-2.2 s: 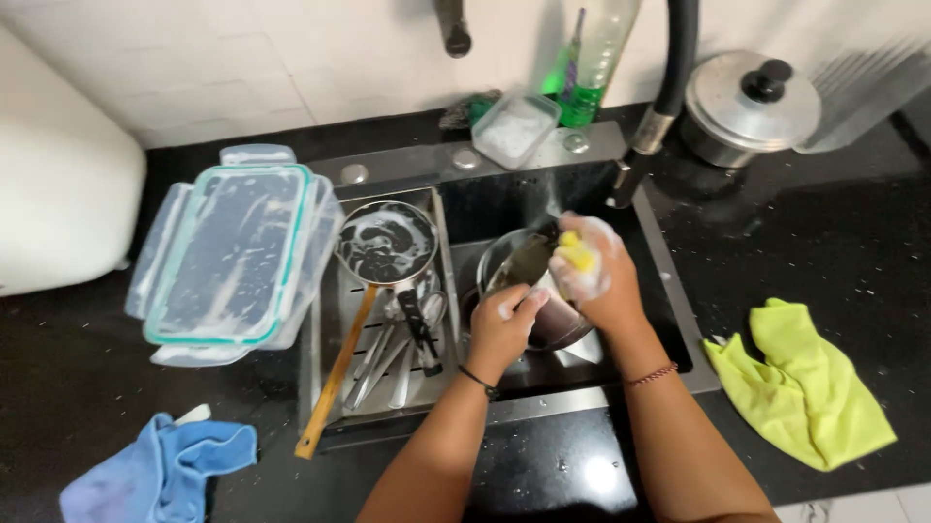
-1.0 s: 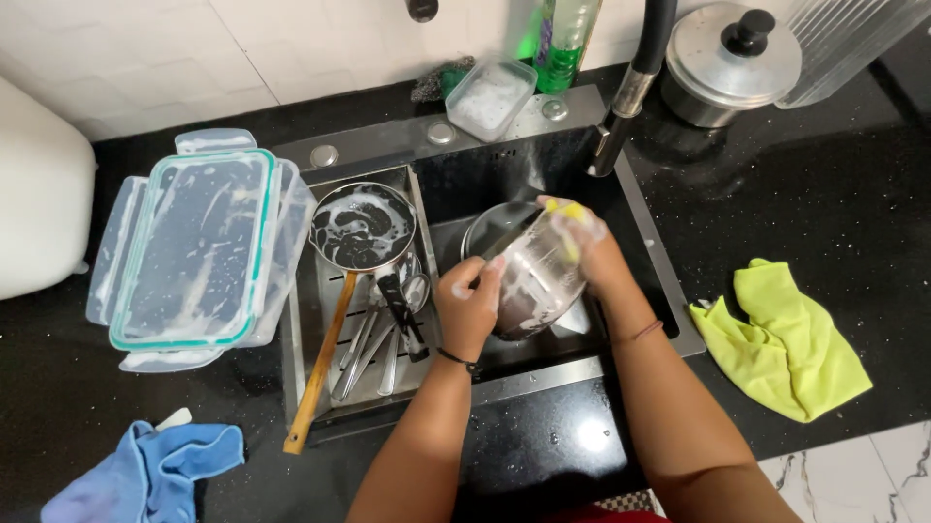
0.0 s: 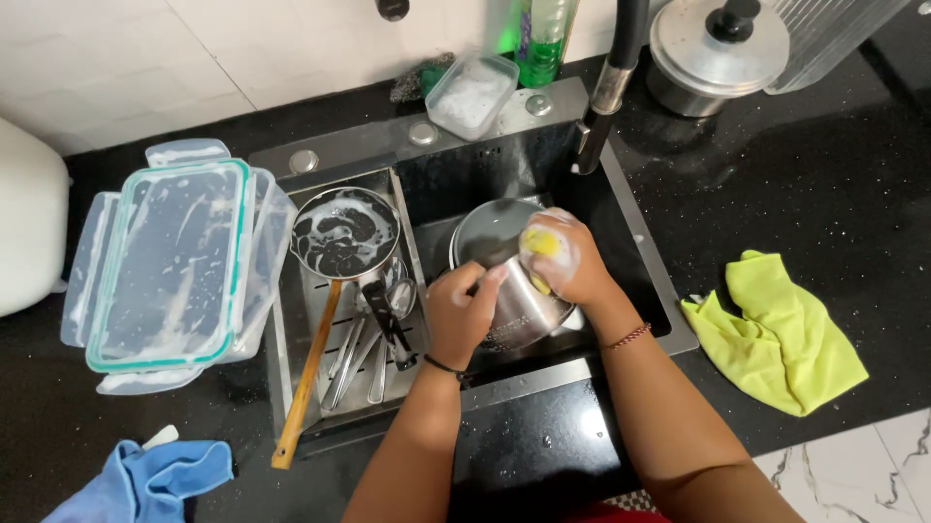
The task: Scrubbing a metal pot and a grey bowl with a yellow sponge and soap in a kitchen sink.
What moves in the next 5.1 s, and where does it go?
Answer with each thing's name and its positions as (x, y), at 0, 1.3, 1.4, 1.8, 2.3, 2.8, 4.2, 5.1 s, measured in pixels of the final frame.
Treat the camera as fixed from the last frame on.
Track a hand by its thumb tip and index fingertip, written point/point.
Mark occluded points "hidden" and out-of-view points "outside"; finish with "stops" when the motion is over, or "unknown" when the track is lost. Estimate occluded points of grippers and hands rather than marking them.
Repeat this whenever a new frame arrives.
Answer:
stainless steel pot: (524, 298) (463, 236) (464, 238) (476, 245) (481, 248) (481, 254) (511, 272) (491, 262)
yellow sponge: (543, 250) (536, 218) (536, 220) (547, 210) (538, 217) (508, 245) (538, 217) (507, 250)
left hand: (501, 270)/(485, 288) (392, 257)/(418, 244) (392, 255)/(421, 241) (400, 254)/(427, 244) (414, 250)/(440, 249) (432, 247)/(452, 265) (462, 249)/(465, 280) (440, 245)/(449, 281)
right hand: (524, 262)/(525, 247) (519, 230)/(528, 189) (523, 222)/(545, 183) (535, 217)/(535, 192) (527, 227)/(523, 202) (496, 260)/(496, 242) (544, 209)/(535, 205) (503, 250)/(508, 221)

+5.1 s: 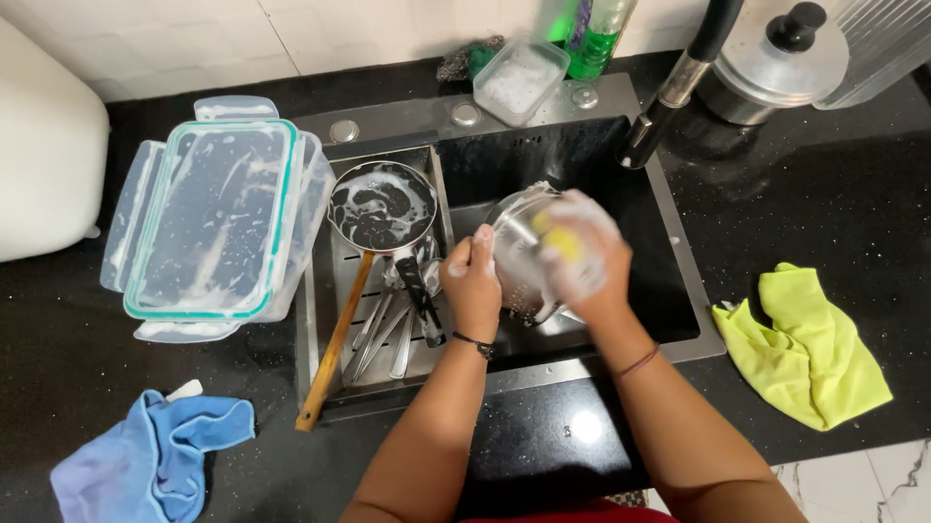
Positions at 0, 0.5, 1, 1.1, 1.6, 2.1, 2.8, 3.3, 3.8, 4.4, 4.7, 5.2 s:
stainless steel pot: (532, 251) (543, 251) (530, 253) (541, 247) (524, 251) (526, 284) (528, 282) (532, 263) (528, 272) stops
yellow sponge: (557, 240) (578, 204) (527, 258) (499, 282) (531, 345) (613, 291) (566, 262) (500, 311) (521, 285) (477, 322) (521, 350) (530, 277)
left hand: (483, 230)/(487, 267) (494, 234)/(495, 267) (471, 241)/(490, 258) (466, 240)/(488, 252) (447, 263)/(489, 246) (439, 263)/(483, 242) (454, 258)/(478, 261) (449, 252)/(482, 253) (452, 251)/(483, 249) (453, 255)/(492, 249) (447, 250)/(483, 244) (452, 250)/(482, 250)
right hand: (555, 239)/(560, 210) (589, 211)/(579, 198) (527, 276)/(533, 241) (510, 309)/(501, 280) (507, 347)/(493, 361) (612, 307)/(619, 259) (536, 279)/(561, 253) (517, 327)/(527, 297) (520, 303)/(535, 264) (470, 332)/(471, 296) (541, 348)/(540, 297) (527, 283)/(528, 254)

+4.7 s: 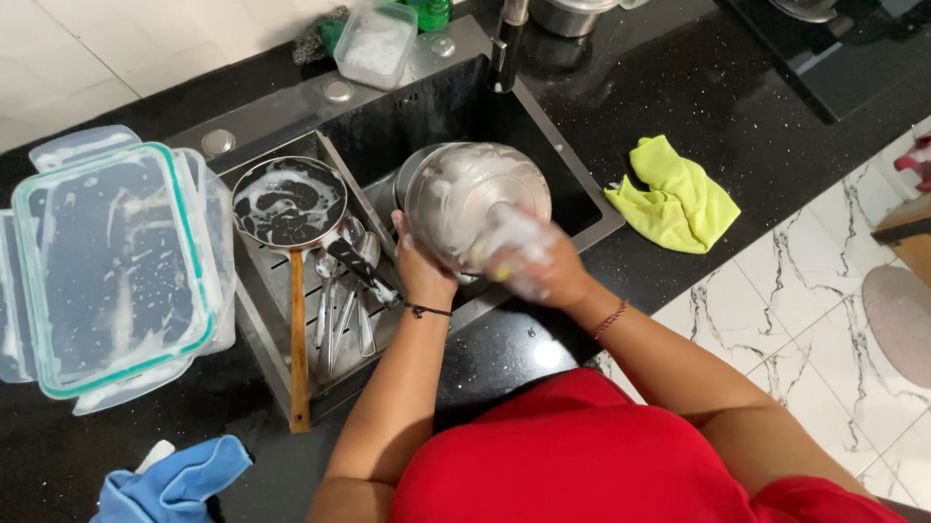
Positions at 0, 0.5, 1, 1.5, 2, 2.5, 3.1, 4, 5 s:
yellow sponge: (502, 267) (488, 201) (475, 231) (478, 220) (495, 190) (527, 236) (484, 224) (506, 140) (461, 194)
right hand: (519, 257)/(500, 216) (486, 207)/(479, 180) (474, 239)/(468, 205) (478, 230)/(472, 202) (488, 206)/(488, 180) (517, 248)/(521, 232) (477, 249)/(474, 218) (490, 149)/(492, 142) (462, 207)/(464, 171)

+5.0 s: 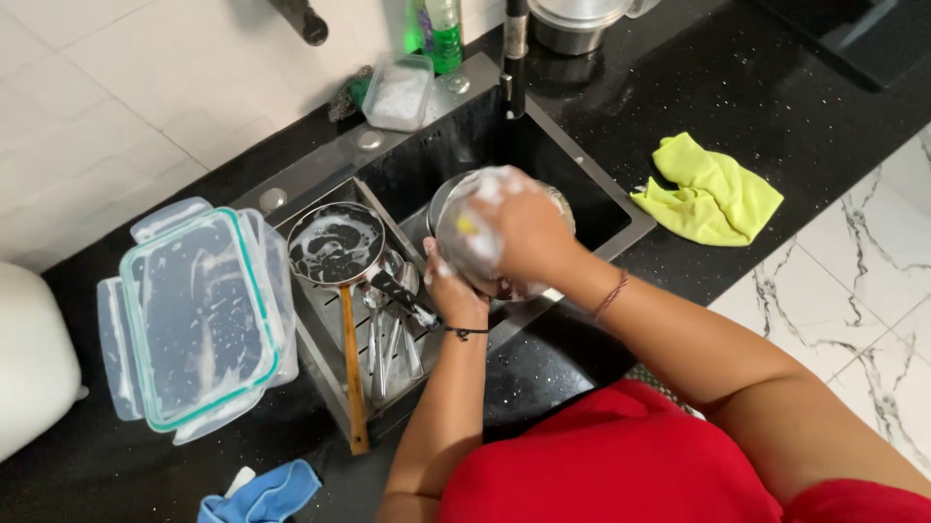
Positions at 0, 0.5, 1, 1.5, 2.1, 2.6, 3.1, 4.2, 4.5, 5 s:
stainless steel pot: (505, 232) (467, 204) (471, 224) (489, 236) (494, 227) (483, 230) (504, 242) (462, 214) (494, 226) (492, 246)
yellow sponge: (468, 225) (489, 274) (521, 183) (489, 164) (460, 257) (504, 209) (445, 226) (518, 236) (460, 262) (450, 194)
left hand: (425, 240)/(450, 223) (405, 253)/(433, 223) (416, 246)/(433, 219) (401, 252)/(427, 232) (424, 248)/(445, 262) (411, 250)/(435, 234) (420, 247)/(443, 229) (419, 252)/(429, 231) (421, 247)/(451, 239) (430, 247)/(443, 238)
right hand: (471, 237)/(468, 205) (504, 294)/(468, 290) (536, 184)/(510, 165) (508, 174)/(492, 165) (463, 303)/(444, 290) (500, 238)/(500, 198) (451, 222)/(443, 224) (504, 270)/(535, 201) (476, 295)/(440, 278) (446, 209)/(448, 199)

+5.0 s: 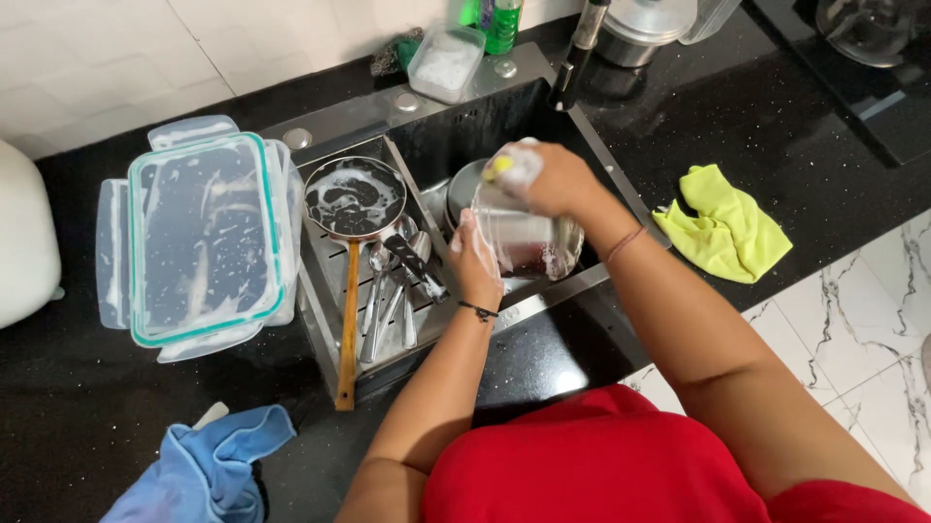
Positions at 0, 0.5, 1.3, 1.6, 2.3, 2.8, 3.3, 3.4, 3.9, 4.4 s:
stainless steel pot: (525, 230) (523, 216) (543, 233) (539, 225) (529, 211) (530, 229) (517, 213) (514, 209) (509, 191) (510, 191)
yellow sponge: (500, 167) (581, 165) (522, 164) (557, 157) (509, 215) (505, 158) (490, 224) (497, 237) (538, 252) (570, 148)
left hand: (465, 217)/(477, 212) (450, 217)/(465, 207) (474, 223)/(488, 234) (461, 221)/(476, 213) (450, 217)/(473, 206) (473, 222)/(480, 213) (460, 220)/(475, 214) (450, 221)/(460, 214) (441, 223)/(468, 198) (432, 217)/(454, 197)
right hand: (494, 180)/(496, 172) (583, 174)/(570, 163) (529, 164)/(523, 168) (572, 150)/(552, 158) (508, 244)/(503, 207) (499, 177)/(500, 176) (495, 252)/(480, 222) (510, 269)/(486, 242) (524, 273)/(508, 251) (587, 155)/(562, 147)

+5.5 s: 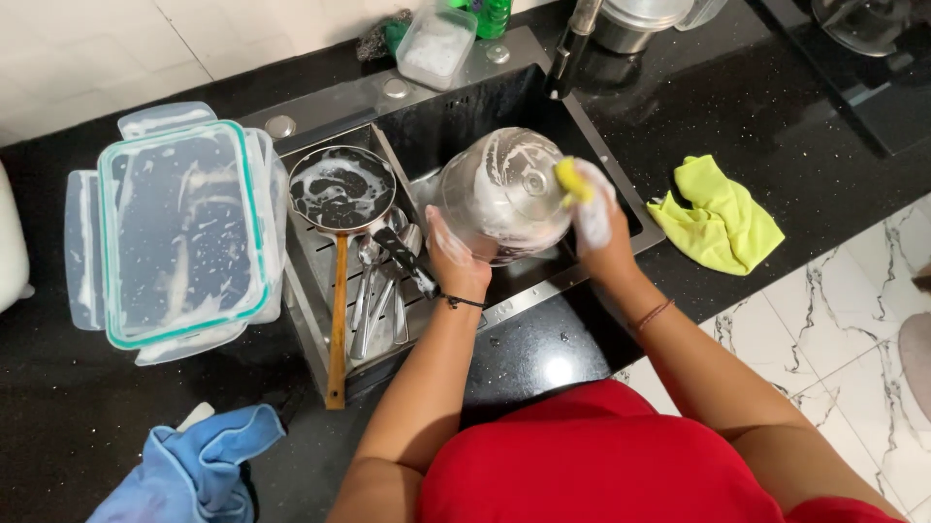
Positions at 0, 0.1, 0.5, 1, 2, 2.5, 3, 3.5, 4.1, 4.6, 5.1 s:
stainless steel pot: (505, 196) (508, 196) (511, 199) (521, 177) (516, 189) (543, 230) (529, 208) (452, 160) (340, 143) stops
yellow sponge: (573, 180) (588, 165) (584, 202) (599, 183) (542, 219) (564, 226) (591, 233) (624, 242) (637, 258) (629, 258) (629, 258)
left hand: (429, 213)/(440, 199) (432, 212)/(451, 194) (437, 213)/(464, 187) (439, 203)/(459, 203) (509, 230)/(451, 179) (506, 233)/(483, 190) (475, 223)/(458, 188) (398, 197)/(369, 163) (315, 147)/(266, 182) (325, 146)/(270, 181) (328, 164)/(262, 178)
right hand: (573, 201)/(567, 177) (583, 190)/(581, 168) (585, 173)/(557, 174) (589, 180)/(578, 175) (548, 233)/(539, 216) (512, 248)/(507, 232) (507, 245)/(504, 239) (629, 245)/(639, 227) (643, 260)/(648, 244) (637, 262)/(638, 255) (639, 257)/(640, 243)

